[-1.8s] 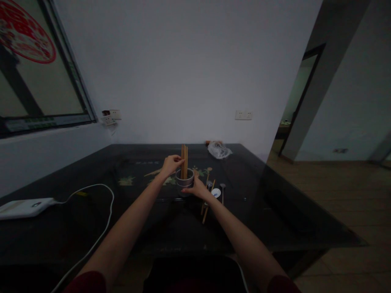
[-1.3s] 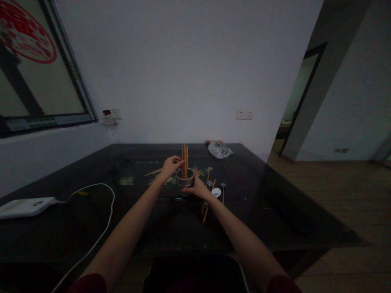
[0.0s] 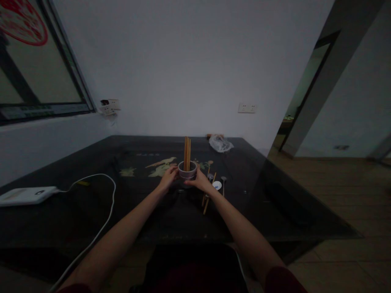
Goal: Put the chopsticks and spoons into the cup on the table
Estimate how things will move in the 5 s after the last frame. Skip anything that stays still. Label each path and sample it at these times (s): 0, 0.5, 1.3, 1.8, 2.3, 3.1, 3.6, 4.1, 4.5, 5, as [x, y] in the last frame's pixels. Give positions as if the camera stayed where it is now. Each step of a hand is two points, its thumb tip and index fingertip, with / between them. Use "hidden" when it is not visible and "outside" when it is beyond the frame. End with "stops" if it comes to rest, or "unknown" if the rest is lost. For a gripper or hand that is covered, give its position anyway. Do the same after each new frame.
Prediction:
left hand: [181, 169]/[181, 168] [166, 155]/[165, 153] [210, 193]/[205, 200] [210, 196]/[207, 199] [213, 197]/[210, 199] [216, 197]/[213, 199] [209, 191]/[206, 193] [207, 193]/[204, 194] stops
right hand: [185, 184]/[192, 164] [199, 173]/[202, 164] [220, 183]/[221, 181] [219, 184]/[221, 181] [219, 183]/[220, 181] [221, 183]/[221, 182] [219, 174]/[219, 174] [211, 178]/[212, 179] stops

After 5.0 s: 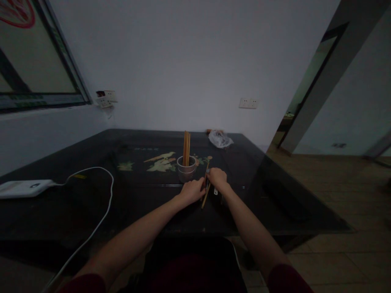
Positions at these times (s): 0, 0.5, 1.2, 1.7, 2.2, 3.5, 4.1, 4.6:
pair of wooden chopsticks: [207, 184] [207, 184] [207, 184] [207, 184] [207, 184] [205, 183] [210, 172] [212, 161]
large metal spoon: [208, 177] [208, 177] [220, 165] [231, 177] [230, 177] [228, 188] stops
left hand: [206, 189]/[203, 186] [206, 189]/[204, 186] [206, 185]/[203, 185] [207, 189]/[204, 186] [209, 192]/[204, 187] [204, 190]/[200, 188] [208, 185]/[204, 182] [208, 176]/[210, 175]
right hand: [208, 174]/[211, 174] [208, 174]/[210, 175] [220, 165]/[219, 167] [229, 173]/[233, 174] [228, 173]/[232, 174] [210, 170]/[212, 174] [211, 159]/[212, 163] [210, 161]/[208, 159]

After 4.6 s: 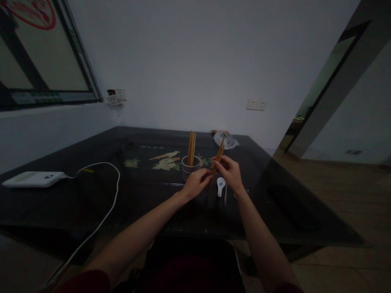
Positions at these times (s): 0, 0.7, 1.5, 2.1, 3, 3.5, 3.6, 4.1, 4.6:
pair of wooden chopsticks: [217, 162] [213, 167] [215, 168] [213, 169] [205, 131] [200, 146] [199, 147] stops
left hand: [212, 177]/[213, 176] [213, 178]/[212, 180] [211, 179]/[203, 181] [193, 170]/[183, 155] [197, 178]/[191, 163] stops
right hand: [214, 162]/[212, 161] [211, 167]/[209, 166] [213, 165]/[211, 164] [212, 163]/[212, 164] [205, 125]/[206, 128] [198, 144]/[198, 145] [198, 145]/[198, 147] [196, 148]/[198, 151] [196, 149]/[198, 151]

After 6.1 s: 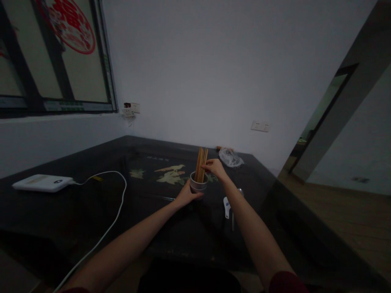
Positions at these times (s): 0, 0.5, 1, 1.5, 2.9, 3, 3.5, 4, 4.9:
white ceramic soup spoon: [227, 206] [227, 206] [227, 206] [227, 206] [227, 206] [227, 206] [225, 205] [228, 209] [193, 164]
left hand: [203, 194]/[198, 178] [202, 196]/[196, 178] [201, 196]/[196, 179] [197, 185]/[190, 170] [224, 196]/[221, 193] [224, 196]/[221, 195] [224, 200]/[221, 201] [225, 200]/[223, 203] [189, 159]/[188, 164]
right hand: [202, 167]/[202, 166] [211, 167]/[210, 166] [234, 182]/[234, 183] [233, 185]/[232, 186] [231, 187]/[230, 189] [231, 187]/[230, 189] [231, 188]/[230, 190] [233, 186]/[231, 188] [217, 187]/[216, 181]

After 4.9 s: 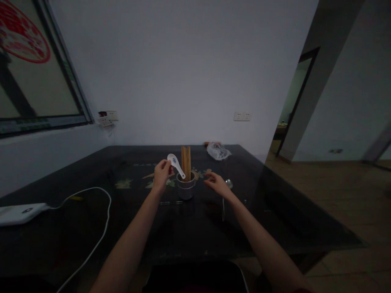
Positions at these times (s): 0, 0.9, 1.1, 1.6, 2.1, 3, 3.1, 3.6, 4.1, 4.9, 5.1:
white ceramic soup spoon: [176, 164] [182, 171] [184, 173] [184, 176] stops
large metal spoon: [230, 186] [230, 186] [230, 186] [230, 186] [230, 186] [230, 186] [230, 186] [230, 186] [226, 192] [227, 185] [219, 177]
left hand: [171, 160]/[172, 165] [179, 168]/[178, 173] [180, 171]/[178, 174] [180, 175]/[179, 175] [180, 173]/[180, 169] [175, 167]/[176, 169] [174, 166]/[175, 168] [168, 170]/[170, 175] [172, 174]/[173, 182] [184, 182]/[177, 174] [190, 191]/[180, 175]
right hand: [204, 182]/[203, 176] [182, 192]/[189, 172] [183, 191]/[189, 172] [184, 192]/[189, 174] [184, 193]/[189, 173] [188, 198]/[189, 174] [189, 199]/[190, 175] [220, 178]/[219, 179] [228, 187]/[232, 187] [229, 180]/[229, 182] [221, 172]/[223, 175]

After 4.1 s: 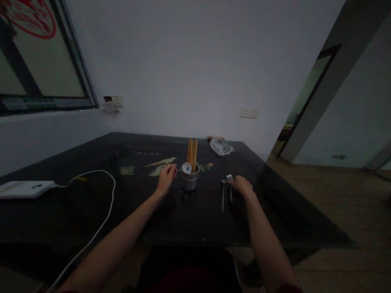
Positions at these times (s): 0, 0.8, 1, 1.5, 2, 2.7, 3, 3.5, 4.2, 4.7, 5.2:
large metal spoon: [230, 186] [231, 179] [226, 171] [209, 154] [195, 161] [194, 166] stops
left hand: [176, 165]/[176, 173] [186, 174]/[180, 165] [192, 182]/[183, 166] [193, 185]/[188, 172] [193, 185]/[188, 172] [193, 185]/[188, 173] [193, 185]/[188, 173] [193, 185]/[188, 172] [193, 185]/[188, 172] [192, 182]/[183, 166] [190, 179]/[183, 162]
right hand: [229, 182]/[233, 183] [230, 175]/[231, 177] [224, 167]/[226, 170] [211, 152]/[213, 153] [195, 160]/[200, 159] [198, 163]/[198, 164] [199, 163]/[198, 162] [201, 163]/[197, 161] [204, 161]/[201, 162] [227, 172]/[225, 175] [227, 174]/[224, 176]

